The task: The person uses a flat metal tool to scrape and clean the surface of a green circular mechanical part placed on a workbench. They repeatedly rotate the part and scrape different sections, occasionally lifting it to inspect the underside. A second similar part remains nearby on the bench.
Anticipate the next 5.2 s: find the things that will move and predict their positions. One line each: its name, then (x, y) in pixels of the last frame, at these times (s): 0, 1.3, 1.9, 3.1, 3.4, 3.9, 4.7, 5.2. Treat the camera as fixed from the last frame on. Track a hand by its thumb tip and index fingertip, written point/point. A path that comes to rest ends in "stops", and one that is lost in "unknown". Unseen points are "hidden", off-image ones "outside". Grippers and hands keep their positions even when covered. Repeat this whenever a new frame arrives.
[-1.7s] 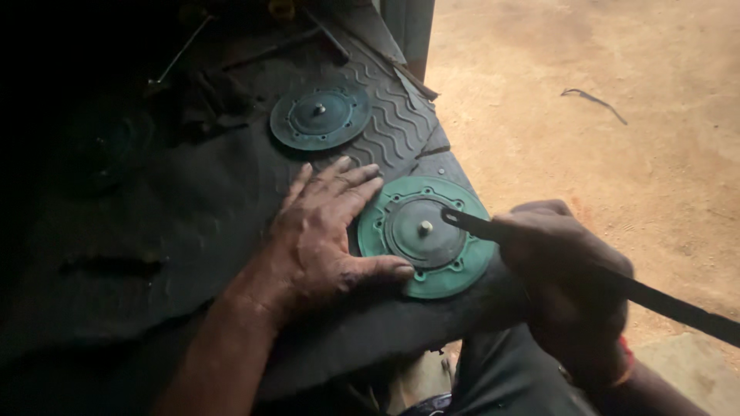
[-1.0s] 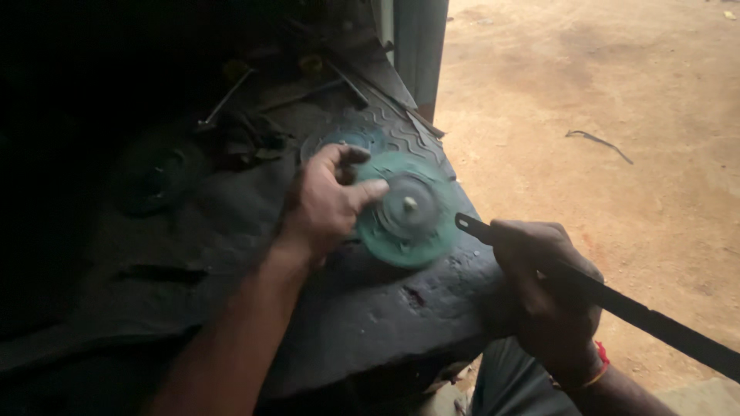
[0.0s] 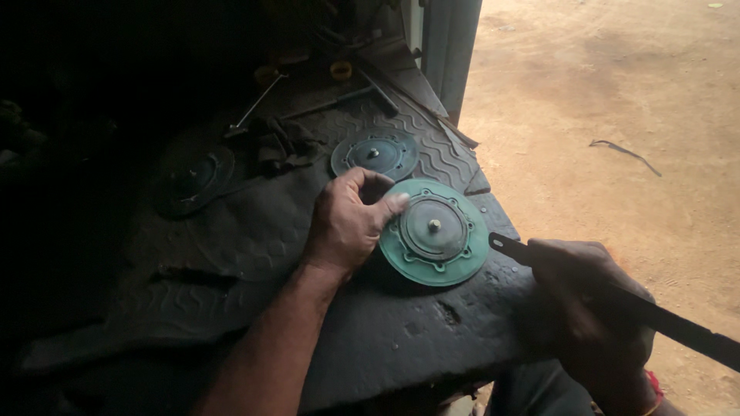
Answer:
green circular diaphragm disc: (434, 231) (431, 241) (437, 240) (446, 232) (469, 243) (463, 242) (467, 243) (461, 238)
flat metal hacksaw blade: (631, 306) (649, 319) (637, 314) (635, 306) (633, 289) (646, 322) (597, 244) (551, 205)
left hand: (402, 195)/(392, 187) (391, 190)/(393, 175) (395, 202)/(393, 182) (454, 272)/(406, 181) (450, 266)/(418, 156) (455, 287)/(426, 180) (460, 277)/(425, 203) (453, 274)/(432, 221)
right hand: (542, 276)/(542, 251) (521, 273)/(517, 253) (529, 271)/(530, 252) (526, 259)/(526, 233) (539, 242)/(526, 213) (596, 260)/(572, 198) (568, 203)/(578, 162) (467, 191)/(454, 176)

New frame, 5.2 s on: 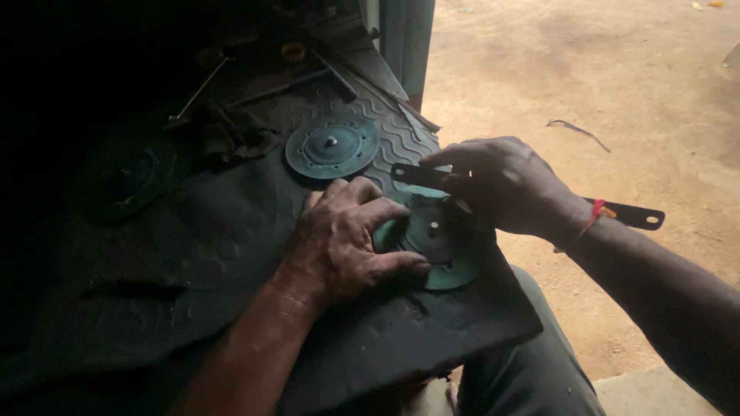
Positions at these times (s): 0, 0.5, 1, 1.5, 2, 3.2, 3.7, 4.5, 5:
green circular diaphragm disc: (434, 235) (436, 238) (439, 238) (434, 238) (432, 239) (413, 227) (410, 228) (409, 241) (407, 240)
flat metal hacksaw blade: (526, 196) (541, 215) (581, 224) (561, 228) (529, 207) (559, 240) (549, 229) (545, 211) (562, 220)
left hand: (426, 274)/(403, 217) (425, 271)/(409, 219) (427, 271)/(410, 216) (420, 269)/(401, 217) (427, 296)/(407, 217) (424, 279)/(371, 225) (432, 276)/(380, 212) (410, 237)/(394, 234) (410, 232)/(391, 233)
right hand: (438, 184)/(425, 168) (451, 205)/(440, 189) (479, 206)/(470, 194) (477, 208)/(468, 197) (449, 190)/(437, 181) (461, 206)/(453, 197) (463, 193)/(455, 173) (451, 197)/(443, 182) (460, 211)/(439, 207)

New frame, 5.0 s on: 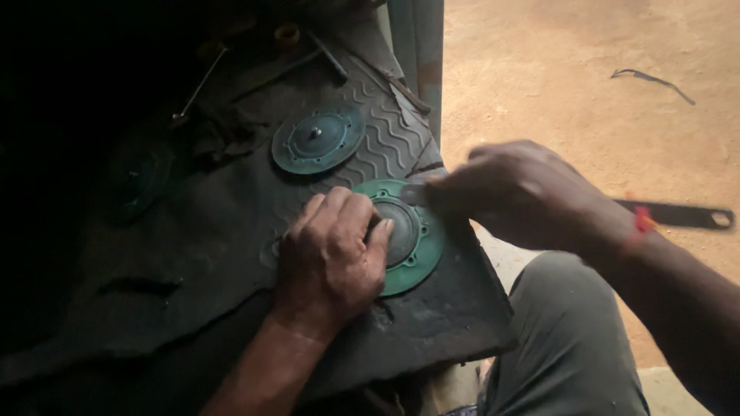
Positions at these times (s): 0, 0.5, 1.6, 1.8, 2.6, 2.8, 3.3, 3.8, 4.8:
green circular diaphragm disc: (384, 235) (380, 235) (370, 222) (373, 215) (374, 221) (374, 220) (369, 221) (370, 221) (371, 213)
flat metal hacksaw blade: (567, 207) (565, 220) (617, 243) (574, 214) (535, 199) (535, 202) (530, 201) (531, 200) (567, 267)
left hand: (388, 226)/(366, 228) (385, 219)/(364, 223) (382, 207)/(356, 204) (388, 213)/(358, 176) (388, 220)/(364, 182) (387, 221)/(366, 183) (384, 221)/(361, 184) (383, 219)/(361, 182) (386, 207)/(359, 174)
right hand: (448, 199)/(426, 196) (440, 205)/(432, 210) (489, 214)/(476, 199) (459, 196)/(446, 177) (441, 186)/(420, 170) (437, 184)/(420, 177) (439, 182)/(422, 174) (435, 181)/(418, 172) (459, 244)/(433, 238)

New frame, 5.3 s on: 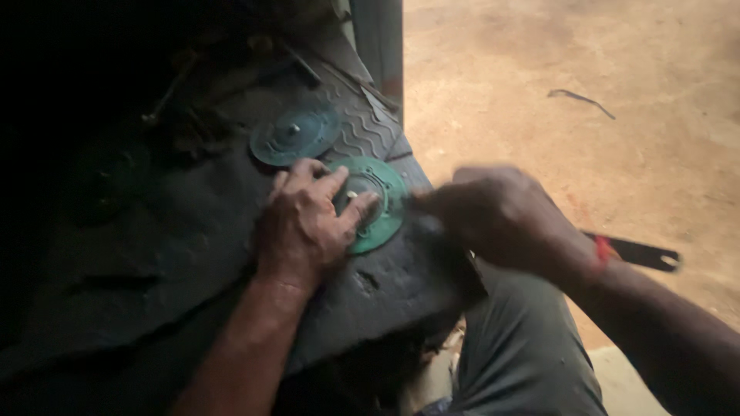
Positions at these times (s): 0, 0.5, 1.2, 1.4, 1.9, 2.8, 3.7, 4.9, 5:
green circular diaphragm disc: (353, 205) (354, 203) (359, 203) (360, 203) (358, 204) (361, 206) (373, 220) (367, 214) (369, 214)
flat metal hacksaw blade: (539, 232) (515, 232) (546, 240) (539, 232) (517, 213) (507, 192) (512, 197) (525, 220) (529, 222)
left hand: (371, 197)/(342, 174) (371, 197)/(342, 171) (354, 195)/(355, 184) (347, 193)/(341, 191) (360, 189)/(353, 189) (365, 194)/(349, 181) (387, 205)/(372, 174) (377, 203)/(363, 185) (377, 201)/(362, 182)
right hand: (421, 215)/(404, 203) (420, 208)/(399, 196) (453, 206)/(445, 188) (446, 195)/(437, 181) (421, 191)/(413, 178) (410, 185)/(384, 173) (417, 192)/(399, 180) (426, 189)/(422, 176) (433, 190)/(427, 175)

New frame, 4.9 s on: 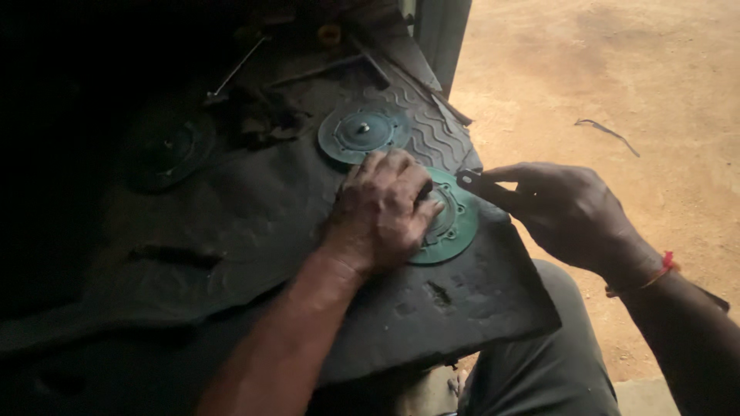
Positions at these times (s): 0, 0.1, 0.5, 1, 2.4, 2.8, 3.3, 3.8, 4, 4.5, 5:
flat metal hacksaw blade: (590, 240) (593, 243) (579, 232) (585, 237) (603, 264) (613, 267) (605, 255) (612, 242) (610, 261) (615, 268) (615, 238)
left hand: (438, 204)/(426, 184) (438, 202)/(424, 180) (437, 196)/(422, 190) (437, 194)/(423, 188) (436, 197)/(425, 190) (435, 198)/(424, 188) (432, 196)/(421, 190) (431, 194)/(420, 186) (431, 195)/(420, 188) (434, 197)/(423, 181) (454, 227)/(427, 177)
right hand: (487, 196)/(482, 183) (493, 199)/(487, 183) (483, 203)/(459, 190) (486, 205)/(467, 188) (503, 234)/(480, 220) (509, 236)/(482, 224) (491, 226)/(474, 212) (522, 197)/(507, 176) (543, 220)/(552, 204) (546, 247)/(535, 217) (521, 273)/(503, 226)

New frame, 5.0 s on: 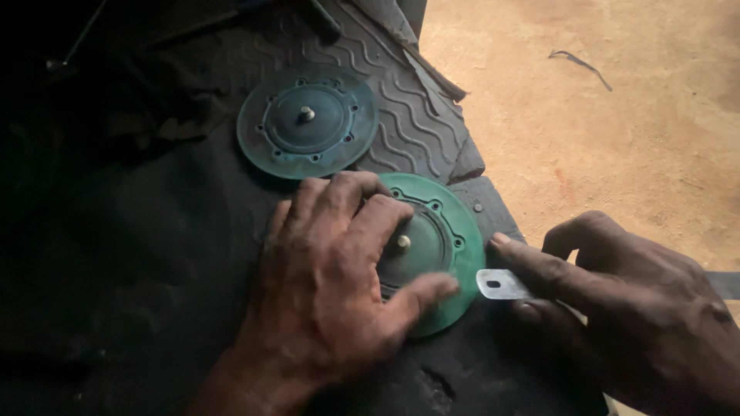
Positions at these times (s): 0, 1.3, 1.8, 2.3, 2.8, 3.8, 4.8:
flat metal hacksaw blade: (659, 285) (657, 309) (658, 299) (672, 300) (672, 301) (703, 331) (671, 301)
left hand: (447, 289)/(405, 207) (446, 312)/(412, 199) (441, 311)/(405, 198) (407, 303)/(407, 202) (398, 291)/(402, 196) (431, 278)/(417, 216) (439, 308)/(421, 210)
right hand: (526, 316)/(504, 254) (513, 304)/(483, 265) (528, 289)/(499, 264) (517, 293)/(478, 269) (519, 308)/(486, 279) (551, 298)/(523, 291) (508, 283)/(494, 268)

